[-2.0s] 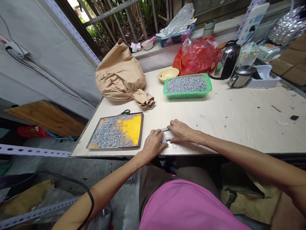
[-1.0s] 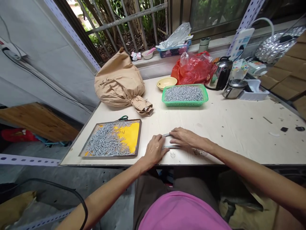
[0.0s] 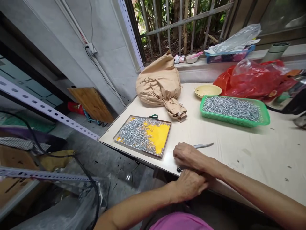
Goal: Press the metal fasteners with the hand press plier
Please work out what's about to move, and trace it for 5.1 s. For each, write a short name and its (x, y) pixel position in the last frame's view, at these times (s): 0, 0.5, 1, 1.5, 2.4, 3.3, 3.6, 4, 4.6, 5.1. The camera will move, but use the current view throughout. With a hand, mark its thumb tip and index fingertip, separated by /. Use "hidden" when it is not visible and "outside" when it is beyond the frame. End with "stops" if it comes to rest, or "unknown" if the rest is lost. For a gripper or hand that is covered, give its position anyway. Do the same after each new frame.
silver hand press plier: (191, 155) (190, 162) (190, 159) (189, 156) (188, 158) (198, 158) (200, 158) (202, 158) (188, 158) (193, 158)
small metal fastener: hidden hidden (161, 136) (183, 159) (182, 162) hidden hidden hidden hidden hidden
left hand: (206, 181)/(206, 176) (150, 133)/(150, 136) (163, 138)/(163, 140) (186, 159)/(182, 162) (182, 163)/(180, 167) (197, 167)/(201, 152) (200, 165)/(202, 152) (202, 160)/(201, 158) (214, 181)/(217, 172) (217, 196)/(214, 184)
right hand: (178, 155)/(178, 157) (218, 111)/(217, 109) (200, 165)/(202, 167) (202, 164)/(200, 165) (198, 169)/(197, 147) (205, 171)/(206, 156) (205, 167)/(207, 156) (206, 161)/(208, 161) (204, 144)/(204, 145) (178, 164)/(180, 166)

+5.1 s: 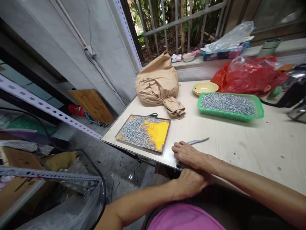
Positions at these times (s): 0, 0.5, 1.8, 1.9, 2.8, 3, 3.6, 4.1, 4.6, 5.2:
silver hand press plier: (190, 152) (186, 157) (188, 152) (188, 152) (187, 153) (187, 153) (196, 153) (198, 148) (185, 151) (190, 149)
left hand: (213, 185)/(210, 174) (151, 136)/(152, 136) (183, 157)/(179, 160) (183, 158)/(178, 161) (186, 161)/(178, 163) (186, 161)/(178, 163) (196, 160)/(199, 147) (200, 151)/(196, 149) (208, 171)/(210, 160) (215, 183)/(210, 167)
right hand: (177, 158)/(179, 160) (212, 102)/(211, 100) (198, 156)/(200, 158) (198, 156)/(199, 158) (198, 161)/(196, 139) (199, 160)/(199, 143) (202, 162)/(202, 149) (204, 150)/(203, 151) (205, 141)/(205, 142) (175, 155)/(177, 157)

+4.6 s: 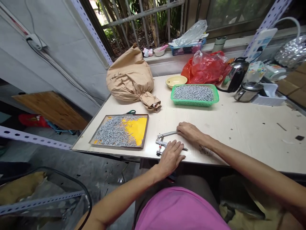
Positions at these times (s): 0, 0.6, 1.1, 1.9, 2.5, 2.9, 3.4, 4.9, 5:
small metal fastener: hidden hidden hidden (157, 144) (160, 146) (161, 149) (162, 147) hidden hidden
left hand: (184, 155)/(184, 145) (189, 164)/(185, 151) (131, 134)/(133, 136) (158, 144)/(157, 147) (161, 147)/(156, 151) (163, 148)/(157, 153) (164, 147)/(162, 146) (182, 153)/(187, 148) (180, 154)/(185, 150)
right hand: (179, 130)/(180, 130) (156, 148)/(157, 149) (183, 84)/(183, 81) (177, 145)/(177, 147) (177, 145)/(177, 147) (177, 152)/(172, 130) (177, 148)/(178, 139) (174, 132)/(174, 133) (165, 141)/(165, 142)

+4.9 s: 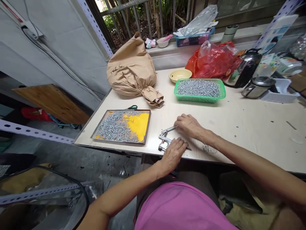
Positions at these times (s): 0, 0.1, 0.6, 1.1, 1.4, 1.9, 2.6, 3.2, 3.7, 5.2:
silver hand press plier: (166, 139) (164, 140) (167, 140) (167, 140) (167, 138) (169, 137) (169, 138) (170, 139) (177, 136) (170, 139)
left hand: (184, 150)/(189, 145) (182, 151)/(187, 147) (151, 141)/(154, 139) (129, 132)/(130, 136) (129, 127)/(128, 131) (162, 139)/(161, 143) (165, 143)/(160, 149) (163, 142)/(159, 148) (177, 142)/(177, 131) (181, 156)/(185, 150)
right hand: (176, 128)/(176, 129) (167, 138)/(167, 139) (163, 116)/(161, 117) (176, 124)/(175, 125) (175, 143)/(175, 143) (176, 140)/(177, 141) (177, 143)/(175, 131) (178, 142)/(178, 133) (180, 144)/(179, 132) (159, 148)/(161, 149)

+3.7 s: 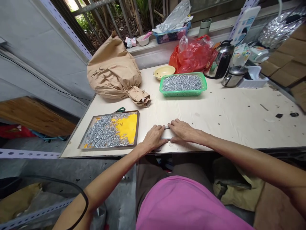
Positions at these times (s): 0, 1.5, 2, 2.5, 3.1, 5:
silver hand press plier: (167, 134) (161, 138) (160, 142) (160, 142) (159, 140) (159, 139)
small metal fastener: hidden hidden hidden hidden (147, 139) (153, 146)
left hand: (168, 140)/(167, 129) (173, 153)/(177, 146) (140, 139)/(145, 135) (126, 137)/(126, 139) (147, 140)/(146, 140) (156, 145)/(151, 151)
right hand: (171, 141)/(169, 129) (151, 148)/(153, 149) (160, 83)/(160, 79) (169, 122)/(166, 119) (167, 142)/(165, 141) (169, 143)/(165, 129)

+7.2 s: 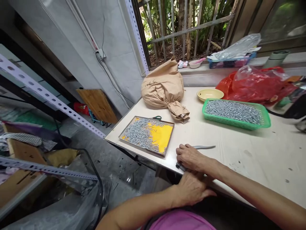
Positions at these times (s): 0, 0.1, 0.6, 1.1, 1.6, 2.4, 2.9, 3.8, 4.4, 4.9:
silver hand press plier: (191, 157) (191, 157) (190, 158) (190, 158) (189, 158) (189, 158) (189, 159) (188, 158) (199, 160) (199, 157)
left hand: (218, 198)/(215, 176) (218, 197)/(215, 176) (161, 145)/(162, 146) (156, 135)/(155, 138) (186, 157)/(183, 159) (184, 161)/(179, 165) (184, 163)/(179, 166) (185, 162)/(178, 165) (201, 166)/(204, 155) (200, 162)/(199, 154)
right hand: (181, 160)/(182, 162) (182, 160)/(181, 162) (212, 117)/(210, 114) (202, 153)/(201, 148) (205, 168)/(204, 168) (205, 165)/(204, 167) (204, 167)/(203, 164) (202, 167)/(202, 152) (203, 166)/(200, 149) (206, 163)/(207, 158)

